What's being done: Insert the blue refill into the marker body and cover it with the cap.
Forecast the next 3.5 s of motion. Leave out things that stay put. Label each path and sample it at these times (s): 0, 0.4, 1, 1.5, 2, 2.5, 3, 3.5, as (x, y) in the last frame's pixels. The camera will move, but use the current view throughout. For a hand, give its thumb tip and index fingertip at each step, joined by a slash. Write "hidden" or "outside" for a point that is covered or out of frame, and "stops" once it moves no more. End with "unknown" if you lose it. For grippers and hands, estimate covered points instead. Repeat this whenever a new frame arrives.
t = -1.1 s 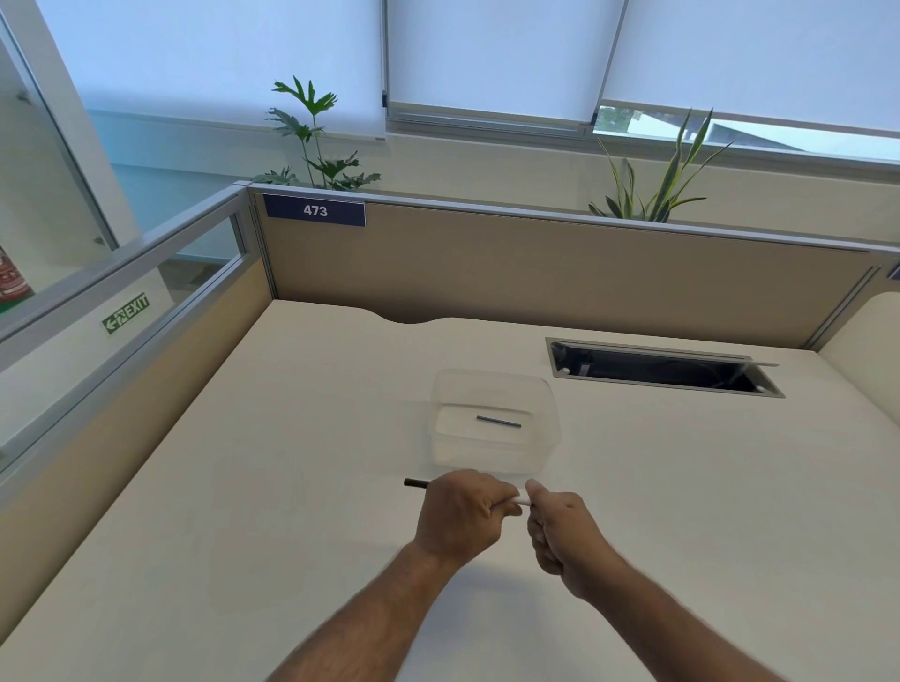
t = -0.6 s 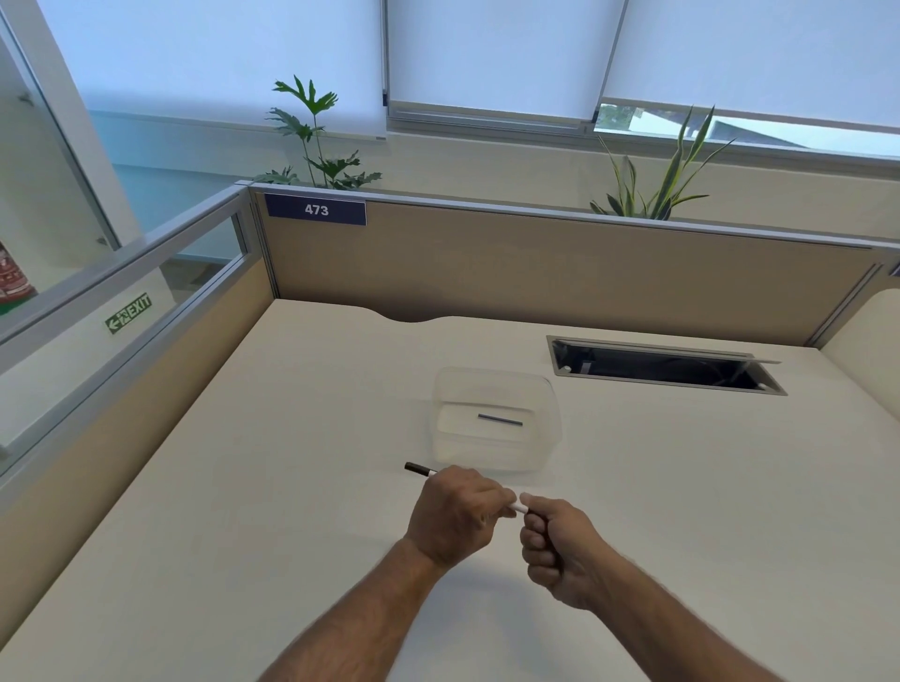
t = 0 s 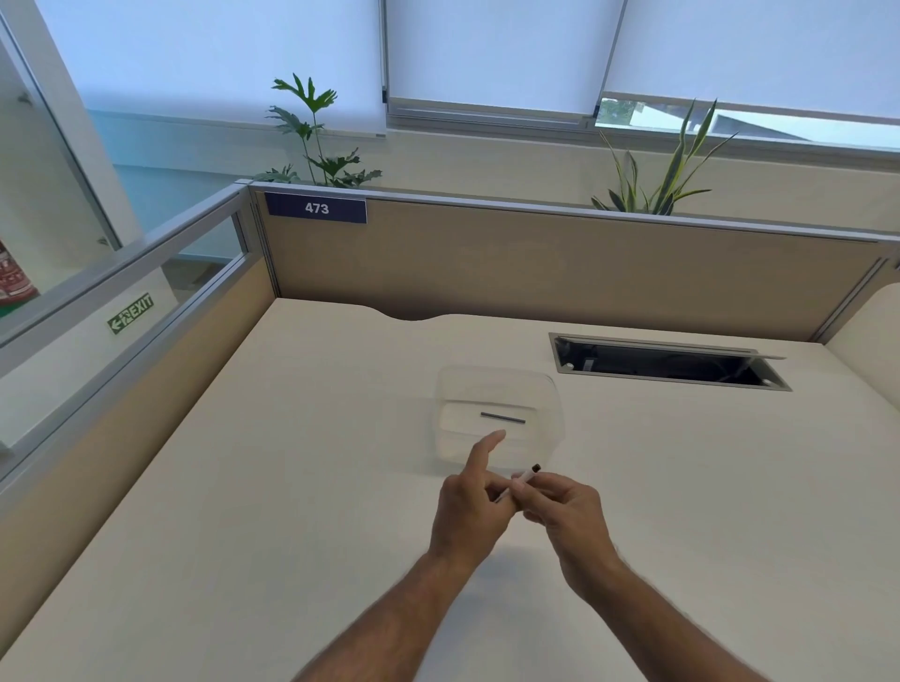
white marker with black cap: (509, 489) (567, 477) (567, 473) (566, 476) (533, 477) (539, 512) (534, 529) (530, 529)
left hand: (536, 483)/(507, 435) (498, 544)/(447, 473) (496, 554)/(441, 478) stops
right hand: (511, 483)/(504, 485) (571, 445)/(558, 437) (580, 421)/(583, 470) (576, 416)/(569, 470) (546, 462)/(546, 468) (555, 535)/(564, 540) (535, 552)/(546, 564) (531, 551)/(533, 559)

